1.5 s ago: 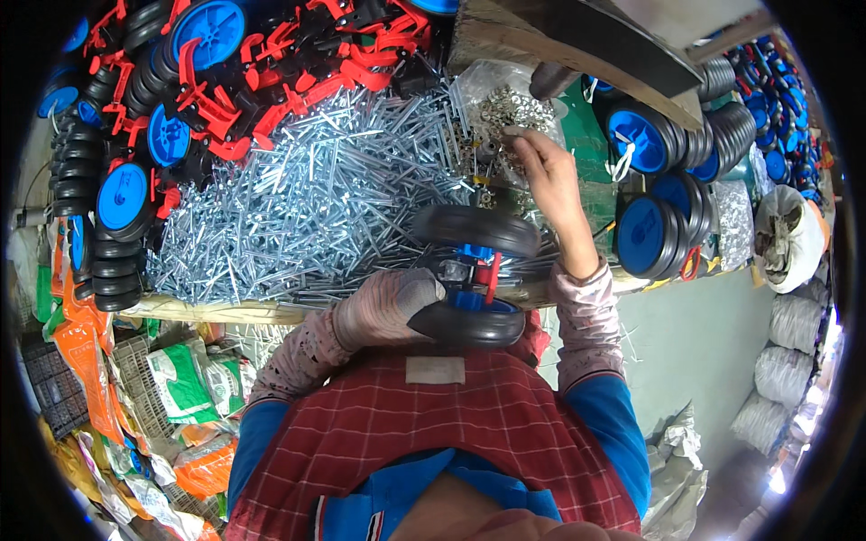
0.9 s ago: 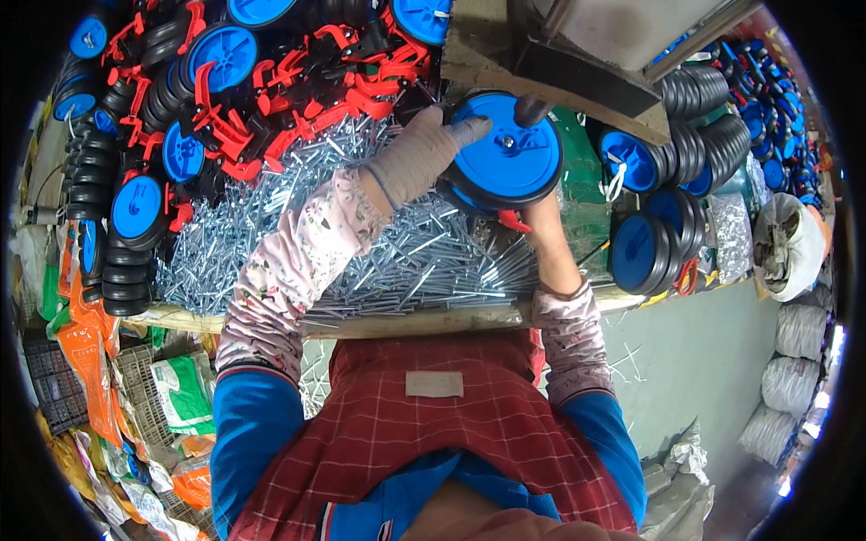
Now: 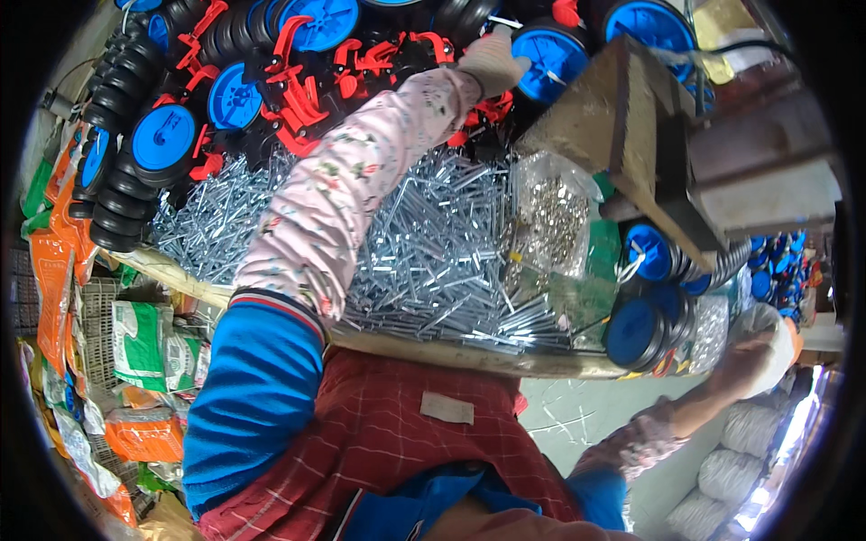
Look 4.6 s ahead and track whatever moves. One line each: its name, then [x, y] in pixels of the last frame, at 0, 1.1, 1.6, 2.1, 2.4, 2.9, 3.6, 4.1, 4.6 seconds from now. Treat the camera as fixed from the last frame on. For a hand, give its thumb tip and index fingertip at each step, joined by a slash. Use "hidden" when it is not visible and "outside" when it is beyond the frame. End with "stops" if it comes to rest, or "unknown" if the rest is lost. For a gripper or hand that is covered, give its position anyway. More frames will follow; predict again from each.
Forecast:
blue wheel with black tire: hidden [351, 233] [429, 258] [418, 246] [415, 251] [444, 317] [462, 364] [466, 388] [474, 407]
steel axle rod: hidden hidden [478, 261] [425, 237] [415, 254] [443, 291] [473, 332] [494, 332] [507, 349]
black caster bracket with red brake: hidden hidden hidden hidden hidden [520, 142] [495, 306] [489, 354] [497, 372]
blue wheel with black tire: hidden hidden hidden hidden hidden hidden hidden [648, 336] [595, 308]
blue wheel with black tire: [633, 333] [633, 333] [633, 333] [633, 333] [633, 333] [633, 333] [633, 333] [629, 332] [576, 304]
left hand: [527, 61]/[501, 38] [322, 226]/[314, 191] [399, 258]/[394, 233] [387, 234]/[397, 210] [385, 259]/[388, 210] [422, 321]/[408, 293] [434, 355]/[424, 347] [431, 374]/[443, 368] [443, 400]/[456, 387]
right hand: [763, 352]/[765, 332] [468, 186]/[482, 188] [478, 262]/[479, 233] [440, 259]/[416, 237] [500, 154]/[489, 138] [500, 150]/[522, 142] [499, 356]/[505, 309] [646, 337]/[659, 339] [618, 314]/[626, 310]

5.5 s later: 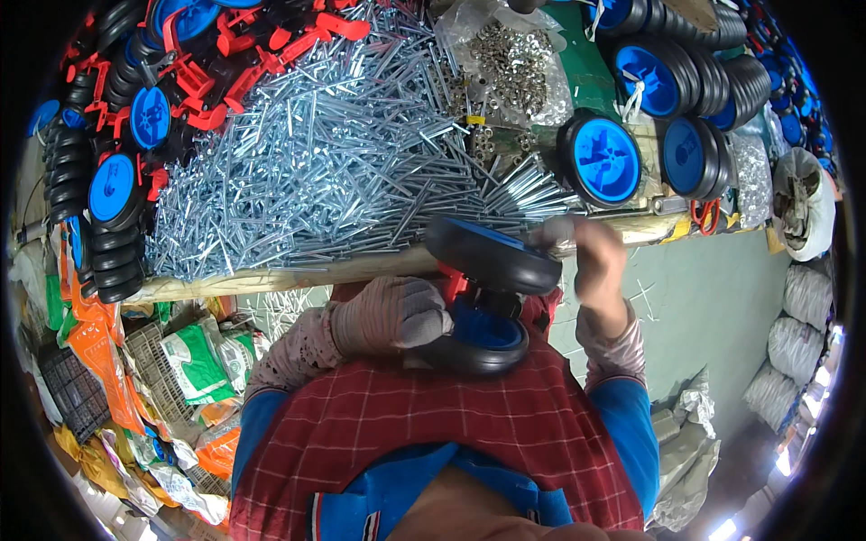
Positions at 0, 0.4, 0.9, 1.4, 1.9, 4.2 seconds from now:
blue wheel with black tire: [474, 339] [468, 332] [457, 310] [457, 314] [459, 294] hidden
black caster bracket with red brake: [484, 296] [471, 288] [462, 271] [464, 272] [462, 242] hidden
blue wheel with black tire: [492, 253] [480, 240] [471, 222] [473, 226] [473, 197] hidden
left hand: [436, 331]/[441, 323] [426, 328]/[435, 318] [415, 309]/[421, 299] [415, 314]/[424, 300] [411, 292]/[428, 278] [298, 46]/[281, 5]
right hand: [534, 241]/[540, 213] [490, 160]/[490, 149] [492, 164]/[495, 149] [496, 161]/[497, 147] [501, 105]/[512, 92] [467, 152]/[472, 140]

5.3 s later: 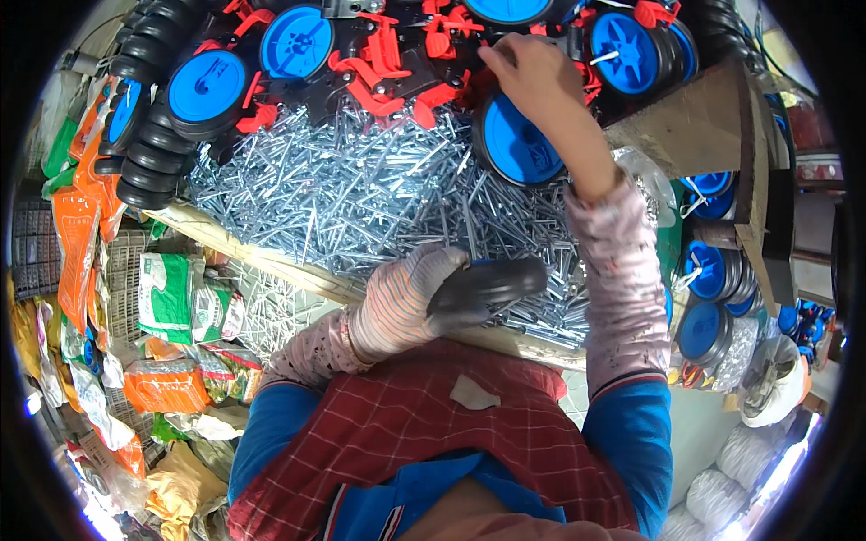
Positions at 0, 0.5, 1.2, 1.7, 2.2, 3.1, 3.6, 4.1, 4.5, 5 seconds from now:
blue wheel with black tire: [484, 287] [482, 338] [484, 335] [503, 350] [523, 384] [529, 373] [603, 236] [606, 229] hidden hidden
blue wheel with black tire: [522, 138] [522, 138] [522, 138] [574, 231] [595, 330] [583, 309] [639, 215] [638, 209] hidden hidden
black caster bracket with red brake: [490, 74] [520, 139] [498, 280] [520, 298] [547, 345] [550, 332] [569, 235] [572, 229] hidden hidden
steel axle rod: hidden hidden [507, 256] [534, 269] [544, 344] [608, 251] [633, 205] hidden hidden hidden
left hand: [472, 315]/[466, 257] [427, 326]/[426, 310] [450, 329]/[445, 309] [466, 338]/[460, 319] [489, 372]/[516, 361] [504, 359]/[526, 350] [652, 211]/[634, 187] [634, 194]/[618, 173] [536, 51]/[532, 24] [551, 35]/[521, 2]
right hand: [482, 55]/[502, 52] [539, 157]/[550, 126] [536, 303]/[527, 262] [617, 255]/[593, 198] [623, 335]/[593, 299] [615, 226]/[613, 225] [624, 223]/[614, 210] [620, 216]/[614, 202] [784, 374]/[789, 337] [592, 190]/[598, 184]

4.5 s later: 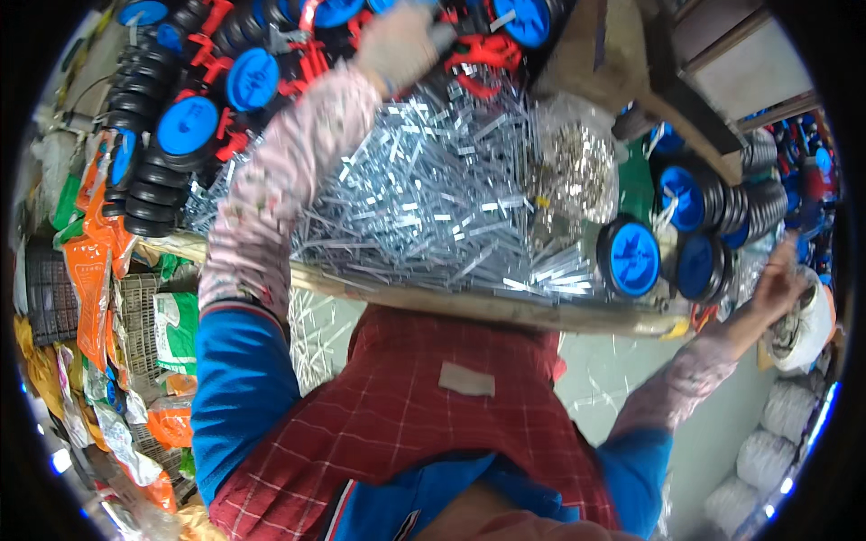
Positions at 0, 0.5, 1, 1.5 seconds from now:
blue wheel with black tire: hidden hidden [411, 177] [462, 186]
left hand: [443, 38]/[436, 16] [437, 17]/outside [365, 189]/[368, 164] [434, 196]/[433, 165]
right hand: [801, 292]/[797, 252] [536, 149]/[542, 144] [522, 143]/[535, 137] [498, 179]/[503, 128]

